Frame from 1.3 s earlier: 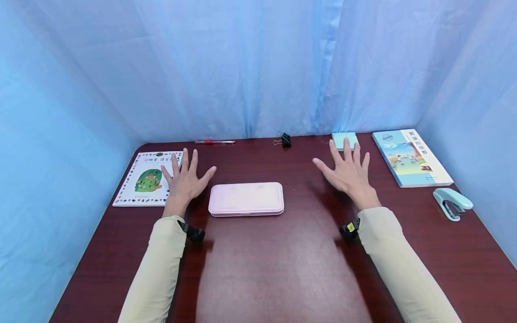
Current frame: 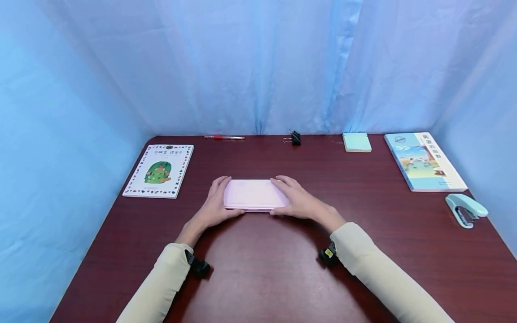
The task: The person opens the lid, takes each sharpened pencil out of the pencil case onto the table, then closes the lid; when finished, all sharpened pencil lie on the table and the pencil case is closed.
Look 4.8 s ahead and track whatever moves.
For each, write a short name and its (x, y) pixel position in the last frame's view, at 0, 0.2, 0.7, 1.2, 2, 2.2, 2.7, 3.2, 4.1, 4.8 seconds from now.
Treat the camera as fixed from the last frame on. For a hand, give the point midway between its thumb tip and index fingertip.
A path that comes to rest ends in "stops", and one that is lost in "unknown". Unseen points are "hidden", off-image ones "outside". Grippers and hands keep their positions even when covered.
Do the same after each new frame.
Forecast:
pink pencil case: (255, 195) (256, 195) (256, 194) (257, 194) (256, 181) stops
black pencil with white lettering: hidden hidden hidden hidden hidden hidden hidden (310, 185) (337, 184) (337, 184)
right hand: (275, 194) (275, 194) (275, 194) (275, 193) (292, 155) (282, 173) (277, 191) (329, 184) (331, 175) (278, 196)

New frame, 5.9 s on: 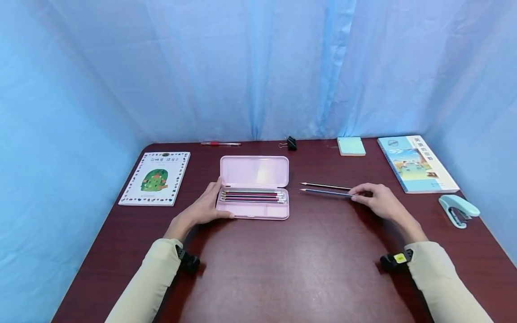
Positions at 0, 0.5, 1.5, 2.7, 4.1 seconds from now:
pink-red striped pencil: hidden hidden hidden (250, 196) (325, 198)
right hand: (353, 195) (358, 195) (270, 196) (285, 192) (349, 199)

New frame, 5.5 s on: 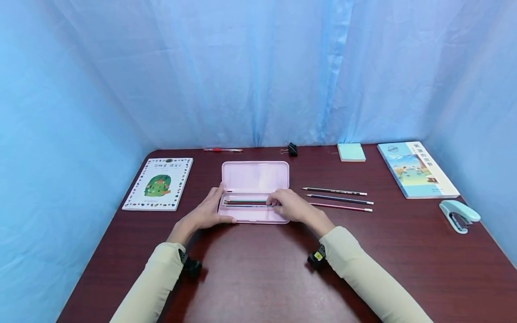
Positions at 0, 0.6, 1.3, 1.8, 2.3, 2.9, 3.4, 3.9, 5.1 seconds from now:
dark teal striped pencil: hidden (260, 201) (340, 215) (341, 215) (346, 225) stops
mint green pencil: hidden hidden hidden hidden hidden hidden (253, 207) (279, 201) (345, 226)
right hand: (275, 205) (285, 199) (359, 215) (359, 217) (303, 197) (269, 201) (270, 205) (303, 200) (360, 226)

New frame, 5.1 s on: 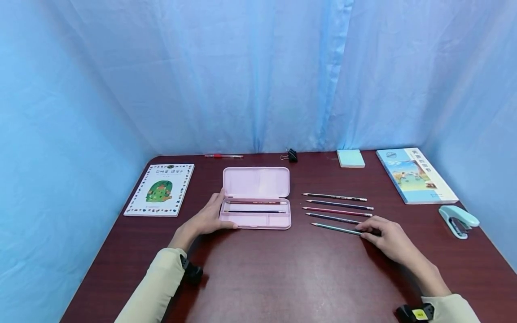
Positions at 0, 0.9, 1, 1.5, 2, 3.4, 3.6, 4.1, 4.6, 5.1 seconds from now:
dark red pencil: (255, 203) (255, 203) (255, 203) (254, 209) (254, 209) (348, 246) (350, 246) (347, 251) stops
right hand: (360, 230) (275, 206) (273, 208) (272, 209) (273, 208) (365, 243) (365, 243) (349, 226) (282, 209) (279, 211)

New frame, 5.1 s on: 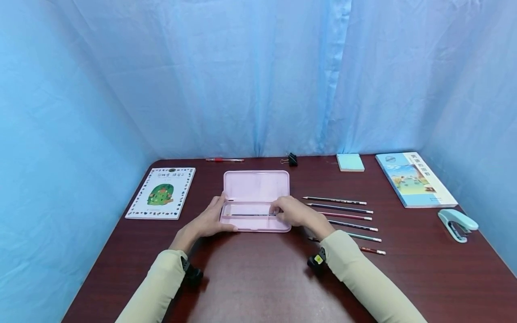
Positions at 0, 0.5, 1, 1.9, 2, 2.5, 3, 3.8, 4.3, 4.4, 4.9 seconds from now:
navy striped pencil: (254, 214) (259, 207) (303, 216) (347, 259) stops
right hand: (279, 214) (283, 209) (325, 218) (370, 259) (370, 259) (370, 259) (331, 226) (271, 214) stops

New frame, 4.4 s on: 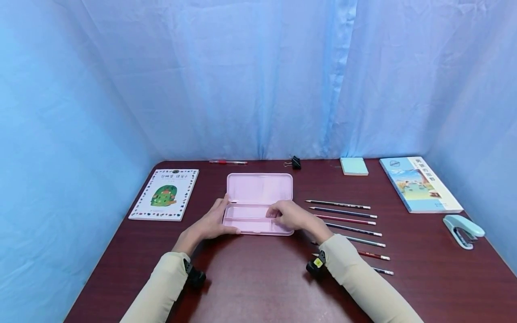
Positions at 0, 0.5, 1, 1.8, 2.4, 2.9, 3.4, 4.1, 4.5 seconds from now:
pink pencil: (257, 219) (259, 217) (285, 216) (355, 261) (357, 279) (357, 281) (350, 279) stops
right hand: (275, 218) (277, 216) (304, 217) (376, 264) (378, 279) (374, 274) (335, 217) (294, 182) (293, 189)

